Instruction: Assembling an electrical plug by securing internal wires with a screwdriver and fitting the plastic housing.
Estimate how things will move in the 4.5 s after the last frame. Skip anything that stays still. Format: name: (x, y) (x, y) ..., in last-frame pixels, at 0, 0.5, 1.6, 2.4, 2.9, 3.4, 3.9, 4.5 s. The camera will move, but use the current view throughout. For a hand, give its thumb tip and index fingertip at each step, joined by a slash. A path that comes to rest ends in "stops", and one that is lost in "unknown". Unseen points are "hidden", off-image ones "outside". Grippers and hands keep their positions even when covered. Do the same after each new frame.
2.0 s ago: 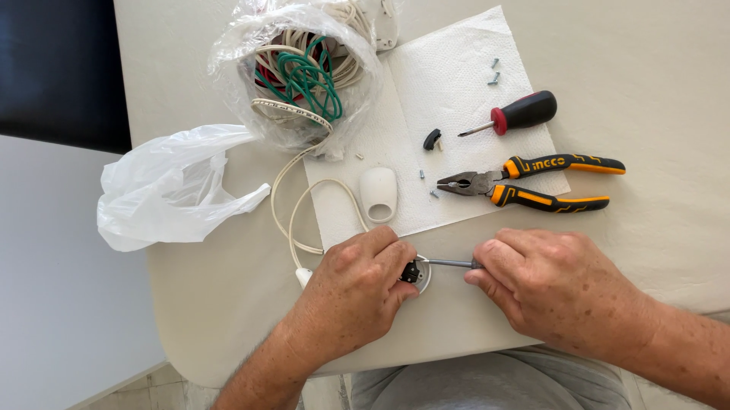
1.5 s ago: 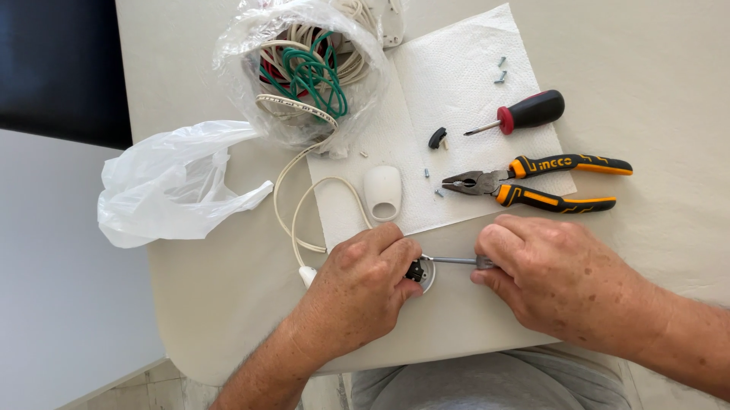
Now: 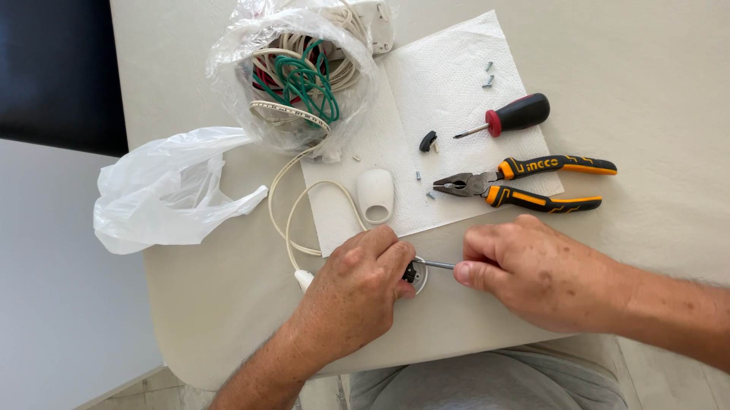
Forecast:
clear-handled tester screwdriver: (449, 266) (467, 265) (461, 263) (455, 262) (453, 262) (455, 259) (459, 259) (450, 258)
right hand: (457, 267)/(493, 283) (474, 279)/(492, 271) (472, 272)/(484, 271) (470, 265)/(489, 283) (473, 267)/(477, 258) (466, 266)/(490, 269) (464, 273)/(492, 263) (460, 261)/(494, 271)

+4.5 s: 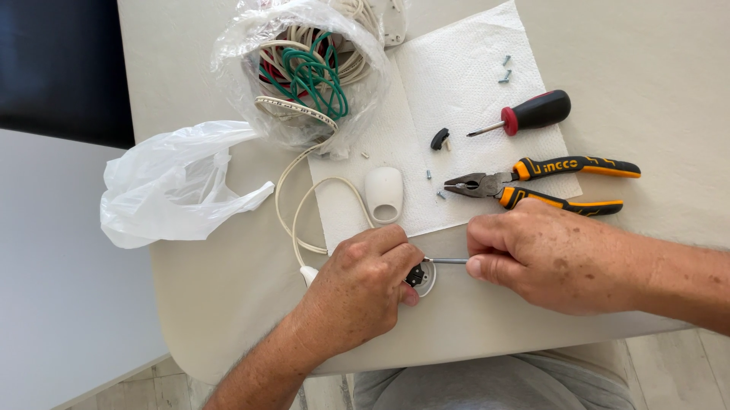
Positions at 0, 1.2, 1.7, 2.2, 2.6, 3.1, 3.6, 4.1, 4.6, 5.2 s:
white socket body with black terminal block: (420, 276) (418, 271) (418, 266) (413, 258) (410, 243) (403, 242) (395, 237) (388, 238) (399, 239) (396, 231)
clear-handled tester screwdriver: (462, 261) (469, 263) (521, 259) stops
white power cord with plug: (295, 221) (292, 224) (292, 224) (262, 247) (272, 275) (297, 246) (284, 279) (286, 278) (284, 280) (280, 281)
left hand: (404, 288)/(394, 281) (416, 302)/(416, 243) (380, 242)/(376, 260) (373, 250)/(365, 271) (393, 253)/(380, 233) (386, 250)/(390, 268) (386, 249)/(374, 269) (375, 257)/(385, 266) (374, 252)/(383, 260) (369, 247)/(356, 261)
right hand: (471, 262)/(506, 273) (482, 268)/(495, 260) (451, 291)/(470, 238) (418, 273)/(410, 229) (406, 247)/(402, 217) (402, 249)/(391, 226) (406, 250)/(385, 246) (411, 247)/(396, 251) (394, 248)/(388, 220) (396, 242)/(386, 216)

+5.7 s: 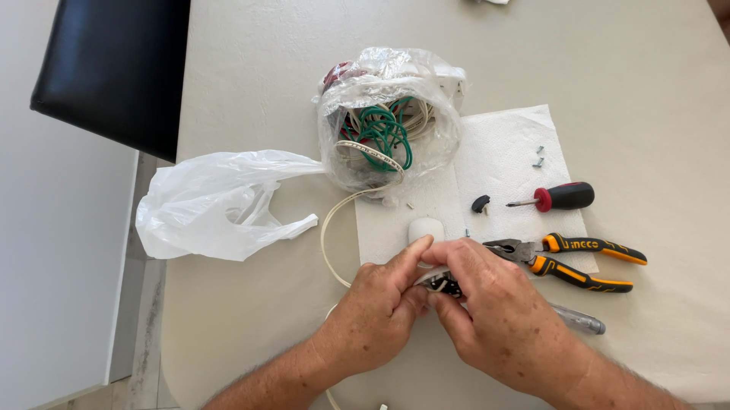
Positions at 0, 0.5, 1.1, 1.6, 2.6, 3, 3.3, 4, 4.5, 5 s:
white socket body with black terminal block: (440, 282) (411, 241) (388, 221) (383, 216) (391, 235) (389, 235) (395, 235) (406, 247) (411, 261) (423, 280)
white plastic housing cover: (425, 230) (425, 230) (425, 230) (443, 232) (404, 228) (405, 230) (407, 228) (412, 229) (418, 246) (426, 267)
white power cord with plug: (332, 310) (323, 236) (323, 219) (319, 220) (316, 244) (315, 243) (317, 242) (319, 236) (321, 242) (323, 242)
left hand: (415, 294)/(440, 245) (392, 253)/(420, 236) (375, 235)/(398, 219) (370, 231)/(390, 217) (397, 241)/(414, 223) (398, 241)/(415, 225) (402, 249)/(418, 212) (403, 260)/(421, 216) (417, 272)/(426, 241) (409, 259)/(401, 267)
right hand: (439, 296)/(425, 262) (537, 179)/(556, 139) (453, 259)/(435, 228) (446, 271)/(449, 219) (396, 258)/(410, 217) (399, 258)/(413, 217) (409, 257)/(418, 221) (413, 252)/(418, 223) (428, 253)/(437, 248) (431, 270)/(421, 256)

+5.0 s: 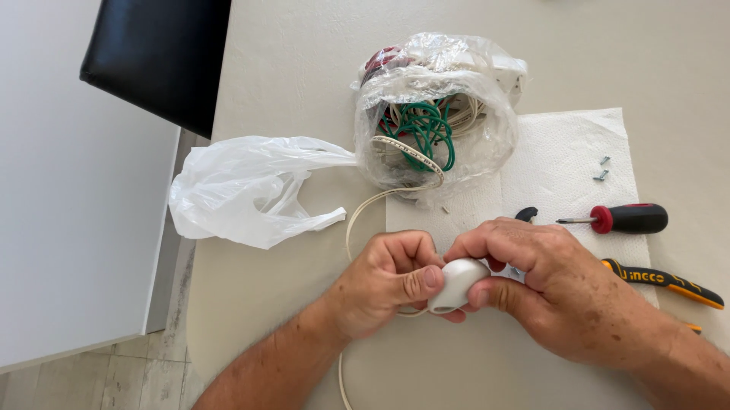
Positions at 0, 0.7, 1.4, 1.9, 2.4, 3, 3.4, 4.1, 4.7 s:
white socket body with black terminal block: (452, 298) (444, 290) (440, 259) (453, 250) (453, 260) (454, 268) (453, 270) (454, 261) (455, 259)
white plastic housing cover: (457, 285) (444, 278) (442, 244) (459, 232) (456, 242) stops
small curved black insert: (526, 213) (526, 213) (526, 213) (543, 206) (471, 268) (470, 280) (466, 297) (453, 283) (458, 274)
left hand: (440, 275)/(429, 280) (437, 285)/(476, 263) (436, 226)/(461, 211) (446, 205)/(482, 199) (439, 218)/(471, 209) (444, 229)/(474, 213) (439, 234)/(475, 217) (446, 239)/(476, 217) (443, 226)/(469, 217)
right hand: (462, 289)/(452, 271) (463, 273)/(430, 248) (547, 228)/(540, 204) (545, 215)/(552, 209) (458, 275)/(468, 259) (478, 280)/(484, 275) (499, 301)/(484, 295) (468, 280)/(473, 281) (476, 267)/(479, 270)

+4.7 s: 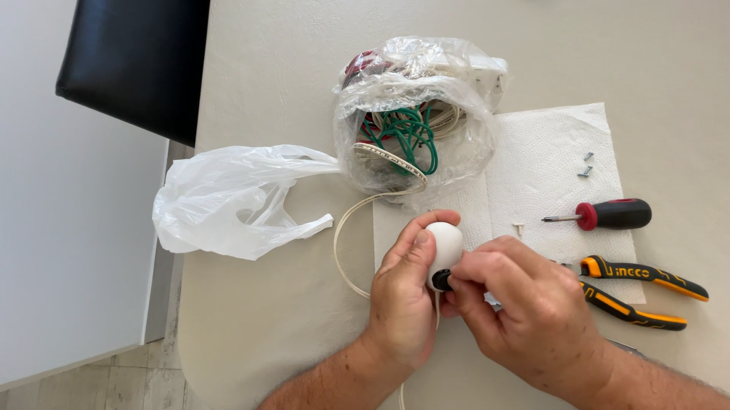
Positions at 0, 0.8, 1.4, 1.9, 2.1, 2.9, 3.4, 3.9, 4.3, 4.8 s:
white socket body with black terminal block: (441, 262) (440, 261) (453, 259) (452, 255) (451, 256) (455, 259) (472, 233) (488, 244) (482, 230) (459, 238)
white plastic housing cover: (444, 251) (441, 249) (454, 254) (452, 252) (452, 253) (455, 254) (473, 229) (488, 243) (481, 229) (451, 230)
small curved black insert: (443, 279) (438, 275) (453, 286) (451, 286) (451, 285) (448, 285) (454, 255) hidden hidden hidden
left hand: (428, 230)/(455, 219) (427, 231)/(450, 219) (451, 248)/(478, 235) (451, 252)/(473, 235) (446, 250)/(470, 234) (429, 226)/(475, 231) (448, 259)/(453, 207) (465, 262)/(484, 203) (473, 259)/(468, 194) (461, 230)/(484, 219)
right hand: (461, 271)/(464, 274) (447, 276)/(448, 274) (451, 298)/(481, 262) (461, 283)/(474, 245) (456, 282)/(467, 242) (460, 279)/(430, 227) (472, 254)/(471, 197) (474, 249)/(493, 253) (474, 256)/(463, 210) (482, 230)/(457, 200)

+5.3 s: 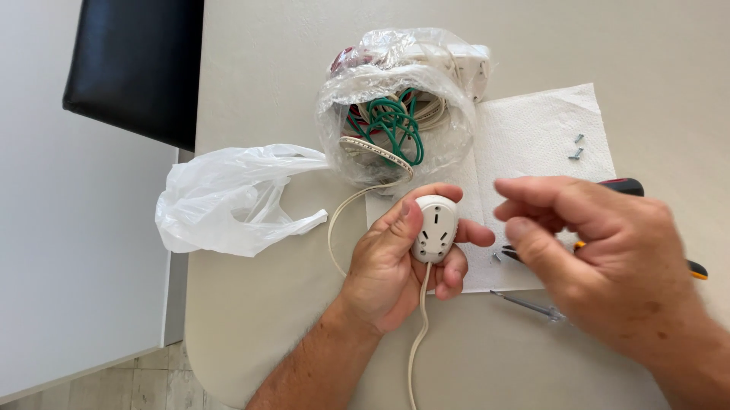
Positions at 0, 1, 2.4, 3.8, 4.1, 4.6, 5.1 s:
white socket body with black terminal block: (433, 229) (419, 227) (427, 230) stops
white plastic housing cover: (431, 223) (416, 221) (425, 225) stops
small metal screw: (496, 257) hidden hidden hidden hidden (417, 251) (419, 248)
left hand: (413, 199)/(458, 196) (407, 202)/(436, 197) (415, 211)/(436, 203) stops
right hand: (515, 223)/(500, 191) (480, 231)/(506, 244) (423, 248)/(419, 256) (433, 239)/(421, 256) (431, 248)/(417, 257) (424, 250)/(424, 260) (423, 254)/(428, 264)

